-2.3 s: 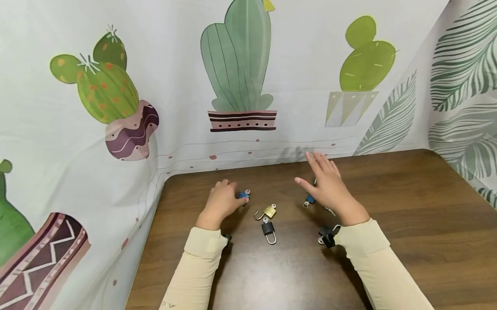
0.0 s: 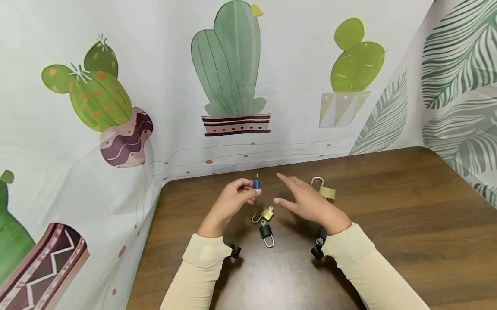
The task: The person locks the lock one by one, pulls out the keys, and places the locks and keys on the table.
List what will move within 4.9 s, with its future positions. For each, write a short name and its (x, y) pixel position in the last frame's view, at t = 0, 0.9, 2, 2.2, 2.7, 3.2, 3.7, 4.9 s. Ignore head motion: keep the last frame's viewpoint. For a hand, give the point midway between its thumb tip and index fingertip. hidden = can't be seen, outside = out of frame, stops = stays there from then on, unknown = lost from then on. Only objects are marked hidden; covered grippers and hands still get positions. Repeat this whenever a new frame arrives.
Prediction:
larger blue padlock: (256, 184) (264, 185) (277, 204) (275, 204) (274, 200) (275, 198) stops
silver key of the blue padlock: (257, 176) hidden hidden hidden (266, 212) stops
left hand: (253, 189) (260, 187) (273, 211) (273, 210) (271, 204) (272, 203) stops

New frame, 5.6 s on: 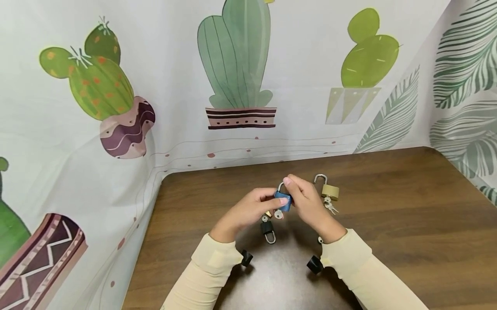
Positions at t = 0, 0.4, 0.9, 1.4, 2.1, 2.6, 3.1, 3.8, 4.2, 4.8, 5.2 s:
larger blue padlock: (283, 201) (279, 203) (269, 187) (267, 182) (268, 180) (267, 180) (264, 178) (258, 175) (255, 174) (242, 185) (230, 195)
silver key of the blue padlock: (279, 214) (276, 218) (271, 202) hidden hidden (272, 191) (270, 190) (271, 183) (279, 179) (304, 181) (318, 185)
left hand: (280, 205) (278, 205) (268, 189) (264, 184) (265, 181) (262, 180) (259, 178) (253, 175) (249, 175) (236, 185) (226, 194)
right hand: (280, 188) (277, 190) (272, 196) (262, 199) (267, 197) (266, 198) (266, 201) (266, 196) (273, 190) (297, 191) (311, 195)

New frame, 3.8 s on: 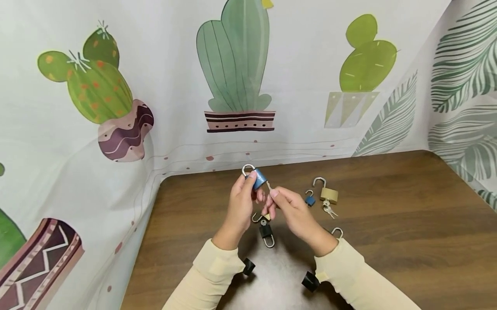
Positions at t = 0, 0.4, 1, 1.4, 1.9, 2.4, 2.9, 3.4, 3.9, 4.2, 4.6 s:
larger blue padlock: (257, 178) (254, 178) (240, 189) (229, 199) (218, 211) (208, 221) (205, 230) (205, 234) stops
silver key of the blue padlock: (269, 187) (278, 183) (303, 186) (318, 190) (342, 199) (360, 210) (366, 217) stops
left hand: (252, 178) (247, 179) (234, 189) (224, 197) (214, 211) (203, 221) (201, 229) (201, 234) stops
right hand: (265, 199) (272, 193) (295, 195) (310, 199) (334, 205) (353, 212) (361, 220) stops

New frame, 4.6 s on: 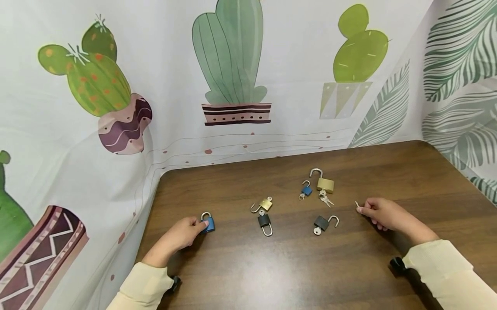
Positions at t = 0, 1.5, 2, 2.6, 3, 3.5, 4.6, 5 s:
black padlock: (264, 220) (265, 224) (267, 221) (271, 214) (275, 208) (275, 201) (278, 191) (276, 190)
silver key of the black padlock: (262, 213) (264, 217) hidden hidden hidden (284, 207) (284, 199) hidden
left hand: (198, 227) (259, 239) (259, 230) (260, 210) (262, 202) (262, 192) (256, 190) (256, 190)
right hand: (355, 213) (334, 198) (325, 198) (292, 204) (272, 202) (269, 199) (270, 192) (269, 194)

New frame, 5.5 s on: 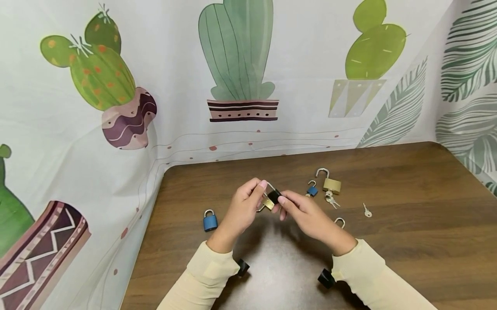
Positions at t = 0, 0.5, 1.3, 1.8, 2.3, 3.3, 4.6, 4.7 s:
black padlock: (274, 196) (275, 200) (277, 200) (277, 200) (276, 199) (273, 194) (261, 185) (260, 185)
left hand: (260, 190) (259, 190) (262, 193) (263, 193) (264, 193) (258, 190) (247, 181) (246, 181)

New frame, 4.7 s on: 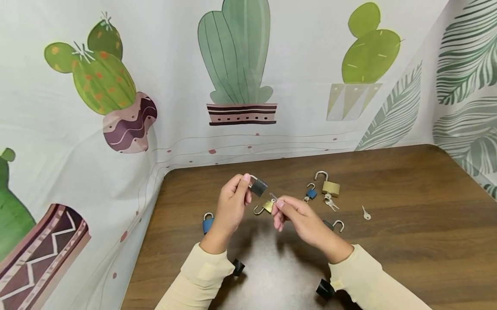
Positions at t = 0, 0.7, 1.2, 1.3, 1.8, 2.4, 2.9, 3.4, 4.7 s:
black padlock: (259, 188) (246, 187) (224, 194) (220, 196) (204, 207) (194, 224) (194, 231) stops
silver key of the black padlock: (273, 197) (284, 192) (304, 195) (307, 195) (329, 204) (353, 215) (365, 226) stops
left hand: (245, 183) (234, 181) (212, 189) (208, 191) (193, 203) (184, 219) (184, 227) (186, 229) (181, 231)
right hand: (270, 209) (277, 201) (295, 200) (299, 201) (321, 208) (351, 219) (363, 228) (365, 234) (365, 232)

